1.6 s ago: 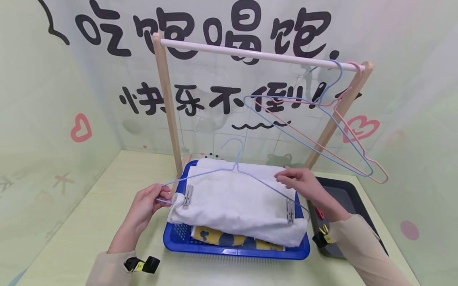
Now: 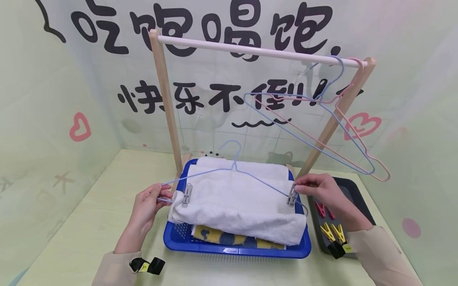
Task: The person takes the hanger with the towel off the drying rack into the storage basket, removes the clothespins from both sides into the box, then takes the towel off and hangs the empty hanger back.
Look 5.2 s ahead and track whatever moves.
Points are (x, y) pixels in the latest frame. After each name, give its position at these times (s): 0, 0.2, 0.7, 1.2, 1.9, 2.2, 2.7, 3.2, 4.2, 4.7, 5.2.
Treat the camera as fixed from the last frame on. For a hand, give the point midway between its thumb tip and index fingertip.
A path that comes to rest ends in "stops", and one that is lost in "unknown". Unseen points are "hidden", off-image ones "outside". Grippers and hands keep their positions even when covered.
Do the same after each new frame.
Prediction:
white towel: (236, 209) (236, 209) (236, 207) (236, 207) (236, 207) (236, 207) (236, 207) (232, 208) (227, 209) stops
gray clothespin: (293, 195) (301, 189) (341, 213) (346, 223) (352, 235) stops
gray clothespin: (187, 194) (187, 194) (188, 192) (188, 192) (188, 193) (188, 192) (188, 192) (188, 191) (189, 192) (188, 193) (195, 186)
right hand: (288, 186) (299, 182) (335, 205) unknown

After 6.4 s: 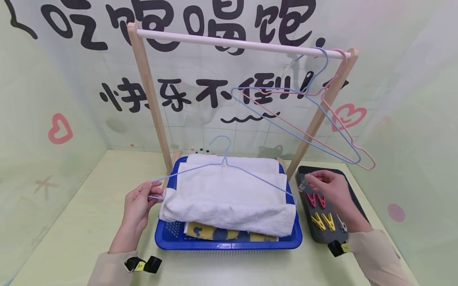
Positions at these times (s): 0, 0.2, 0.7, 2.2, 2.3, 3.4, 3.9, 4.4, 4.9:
light blue wire hanger: (225, 164) (224, 165) (225, 164) (220, 149) (220, 148) (206, 144) (205, 146) (201, 150) (194, 151)
gray clothespin: (303, 185) (315, 188) (332, 201) hidden (334, 205) stops
left hand: (149, 181) (149, 181) (148, 181) (141, 172) (140, 171) (129, 172) (126, 173) (119, 178) (111, 183)
right hand: (300, 176) (312, 180) (326, 195) (291, 190) (285, 193) (256, 222) (263, 196) (272, 223) (289, 222)

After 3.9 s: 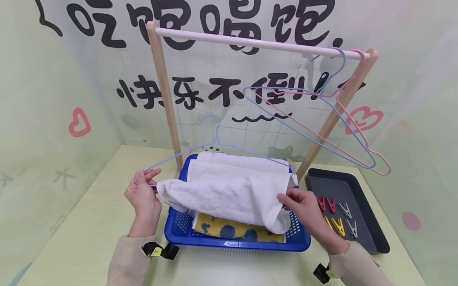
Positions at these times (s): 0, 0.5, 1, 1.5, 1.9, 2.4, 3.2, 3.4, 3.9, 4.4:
light blue wire hanger: (216, 145) (212, 148) (205, 149) (209, 148) (211, 149) (200, 144) (207, 144) (212, 145) (203, 144) (206, 146)
white towel: (229, 199) (233, 204) (237, 208) (238, 207) (236, 207) stops
left hand: (139, 168) (133, 172) (125, 177) (133, 174) (133, 174) (128, 176) (132, 173) stops
right hand: (272, 196) (281, 223) (298, 224) (290, 193) (276, 196) (281, 221) (269, 184) (259, 186) (274, 223) (269, 205)

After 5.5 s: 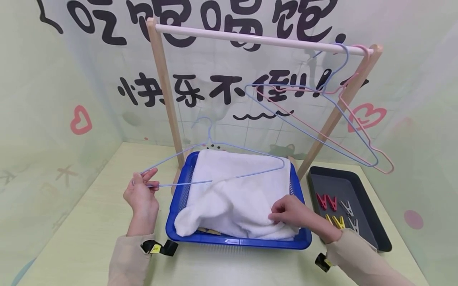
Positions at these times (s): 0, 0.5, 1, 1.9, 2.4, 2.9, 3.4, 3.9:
light blue wire hanger: (210, 144) (212, 145) (218, 150) (232, 148) (259, 106) (299, 74) (295, 92) (290, 92)
left hand: (136, 170) (137, 170) (142, 170) (161, 171) (170, 178) (174, 184) stops
right hand: (265, 218) (264, 204) (283, 166) (285, 168) (320, 149) (349, 130) (334, 144) (322, 147)

